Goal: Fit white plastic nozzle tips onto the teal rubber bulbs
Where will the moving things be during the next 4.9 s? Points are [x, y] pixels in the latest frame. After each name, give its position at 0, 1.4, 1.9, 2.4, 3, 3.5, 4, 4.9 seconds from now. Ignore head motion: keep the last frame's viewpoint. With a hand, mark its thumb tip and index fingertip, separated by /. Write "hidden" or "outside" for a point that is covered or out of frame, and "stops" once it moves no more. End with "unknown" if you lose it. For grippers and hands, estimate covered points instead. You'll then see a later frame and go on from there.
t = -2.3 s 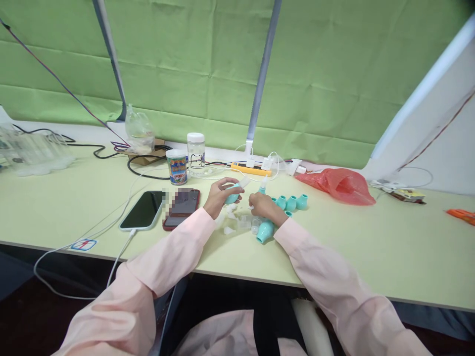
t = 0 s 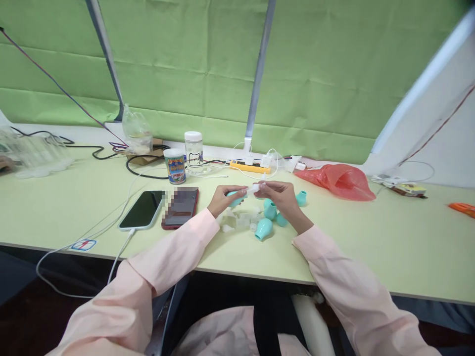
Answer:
teal rubber bulb: [236, 199] hidden [252, 198] [252, 198] [252, 198] hidden hidden hidden
white plastic nozzle tip: hidden hidden hidden [247, 199] [254, 258] [253, 203] [251, 206] [249, 207]
left hand: [246, 192]/[249, 188] [235, 203]/[239, 202] [238, 211]/[239, 213] [239, 208]/[239, 208] [240, 193]/[240, 194] [247, 197]/[247, 199] [250, 203]/[249, 205] [251, 202]/[246, 204]
right hand: [262, 187]/[259, 182] [246, 214]/[241, 210] [248, 218]/[245, 214] [246, 204]/[246, 197] [263, 268]/[247, 260] [255, 204]/[254, 200] [254, 204]/[260, 204] [253, 203]/[253, 200]

